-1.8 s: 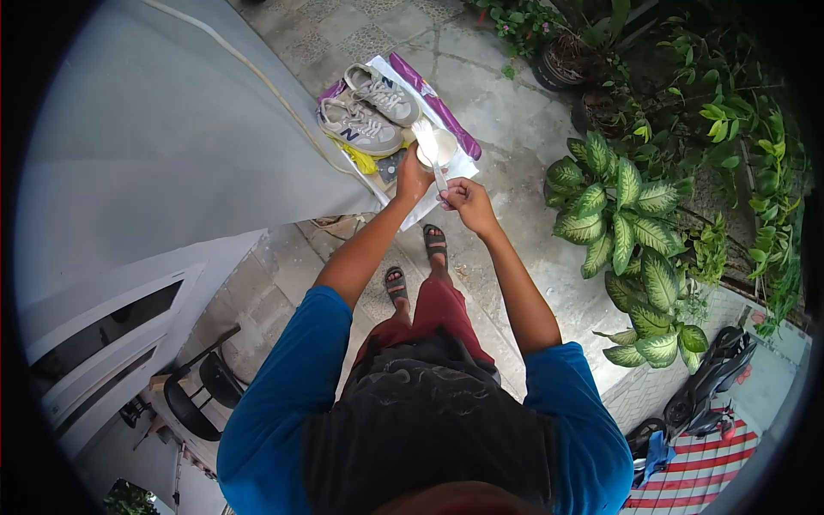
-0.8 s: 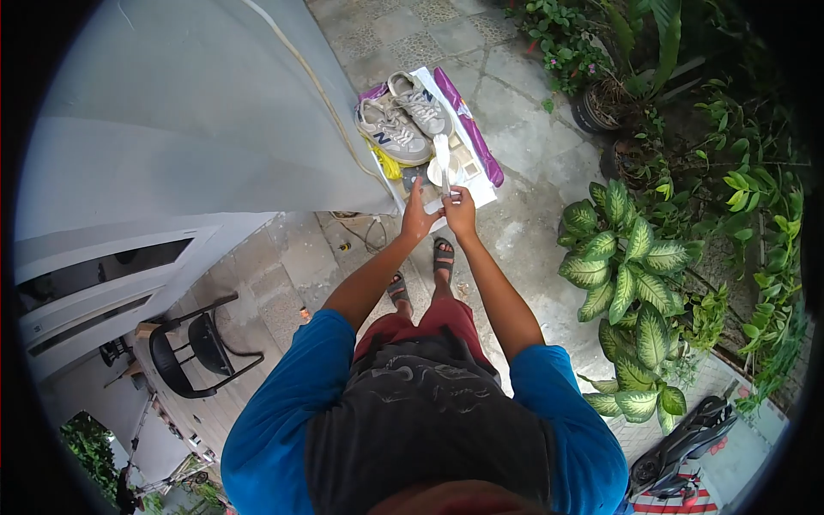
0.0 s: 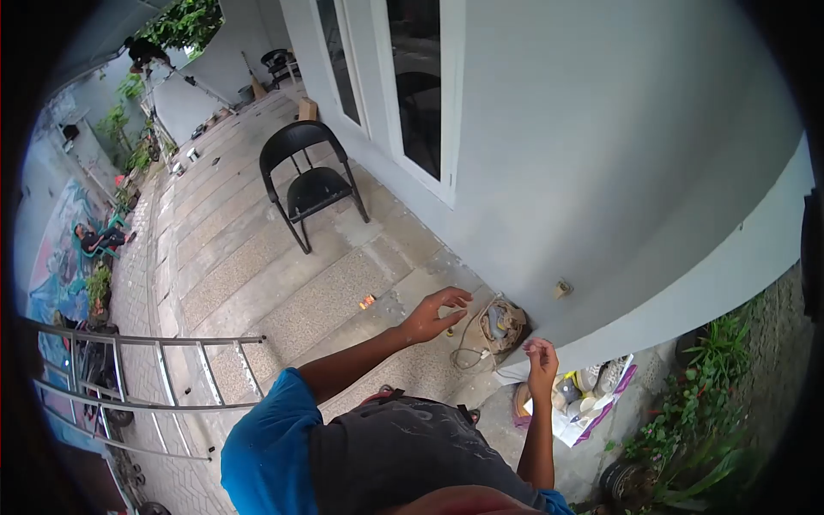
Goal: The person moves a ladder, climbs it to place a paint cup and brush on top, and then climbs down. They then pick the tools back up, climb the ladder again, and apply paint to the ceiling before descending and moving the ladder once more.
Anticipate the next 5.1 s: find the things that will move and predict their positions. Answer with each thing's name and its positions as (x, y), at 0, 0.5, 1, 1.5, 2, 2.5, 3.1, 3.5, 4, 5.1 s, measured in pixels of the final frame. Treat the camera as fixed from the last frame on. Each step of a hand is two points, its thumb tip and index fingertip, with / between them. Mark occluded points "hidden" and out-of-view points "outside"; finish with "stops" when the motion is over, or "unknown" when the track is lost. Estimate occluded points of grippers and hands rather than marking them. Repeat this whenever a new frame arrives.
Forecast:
aluminium stepladder: (135, 380) (135, 380) (135, 380) (135, 380) (135, 380) (135, 380) (135, 380) (68, 383) (80, 380) (69, 381)
left hand: (461, 315)/(467, 297) (253, 290)/(246, 275) (169, 325)/(161, 319) (151, 387)/(145, 386) (142, 462)/(138, 462) (130, 475)/(126, 474) (117, 476)/(115, 476) (110, 474)/(109, 474) (91, 450)/(90, 449) (65, 401)/(68, 397)
right hand: (532, 347)/(531, 342) (335, 280)/(335, 279) (231, 272)/(231, 273) (159, 334)/(157, 334) (137, 385)/(135, 381) (106, 365)/(108, 358) (89, 365)/(96, 370) (82, 364)/(85, 362) (81, 361)/(89, 357) (72, 360)/(76, 355)

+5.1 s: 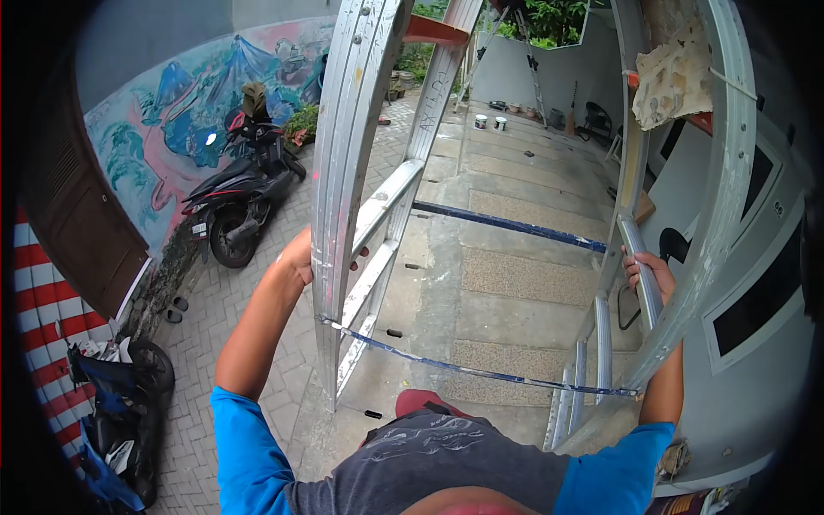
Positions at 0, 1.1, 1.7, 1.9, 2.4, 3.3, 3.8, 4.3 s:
aluminium stepladder: (496, 225) (494, 192) (470, 171) (476, 165) (462, 166) (435, 148) (445, 114) (456, 113)
left hand: (346, 211)/(358, 216) (383, 84)/(395, 100) (382, 84)/(397, 96) (378, 80)/(396, 91) (374, 78)/(387, 91) (347, 70)/(352, 84) (343, 52)/(345, 66) (342, 53)/(345, 66)
right hand: (638, 252)/(624, 247) (603, 198)/(593, 205) (515, 181)/(517, 191) (509, 184)/(510, 193) (490, 163)/(488, 168) (397, 135)/(388, 143) (354, 140)/(352, 150) (391, 174)/(388, 172)

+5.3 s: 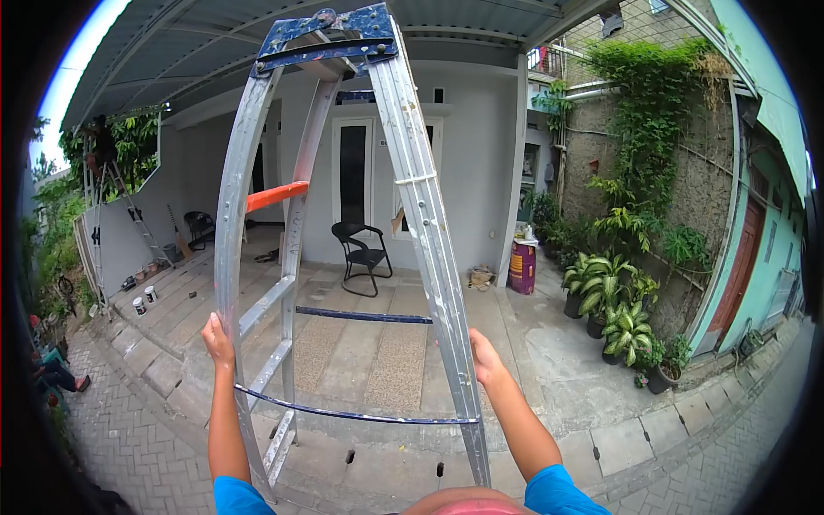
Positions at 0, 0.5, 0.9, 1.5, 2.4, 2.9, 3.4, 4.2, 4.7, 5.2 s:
aluminium stepladder: (341, 290) (336, 291) (339, 383) (344, 387) (310, 366) (306, 380) (324, 392) (334, 409) (325, 414) (309, 416)
left hand: (211, 315)/(222, 328) (210, 313)/(221, 328) (232, 305)/(246, 309) (254, 308)/(258, 317) (233, 291)/(237, 299) (214, 299)/(231, 309) (192, 328)/(199, 330) (191, 322)/(201, 330) (195, 331)/(206, 340) (198, 329)/(209, 340)
right hand: (464, 327)/(446, 330) (461, 340)/(455, 334) (460, 328)/(457, 322) (451, 308)/(446, 312) (416, 294)/(412, 296) (442, 323)/(430, 327) (434, 423)/(434, 428) (421, 422)/(423, 423) (430, 430)/(435, 429) (436, 427)/(439, 427)

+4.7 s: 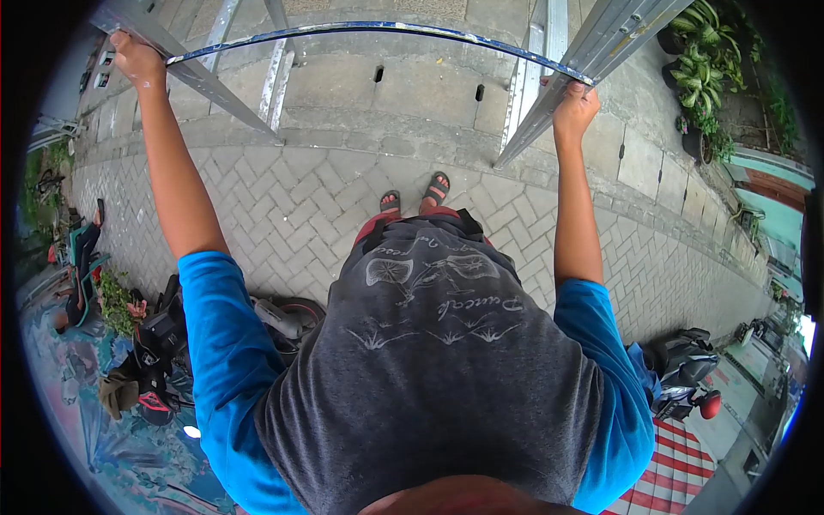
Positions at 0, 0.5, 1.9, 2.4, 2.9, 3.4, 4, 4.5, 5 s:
aluminium stepladder: (399, 28) (387, 21) (338, 4) (293, 7) (296, 13) (286, 20) (282, 23) (269, 7) (269, 7)
right hand: (576, 79)/(563, 72) (583, 78)/(568, 71) outside outside outside outside/(393, 7) outside (471, 36)/(458, 16) (584, 288)/(585, 270)

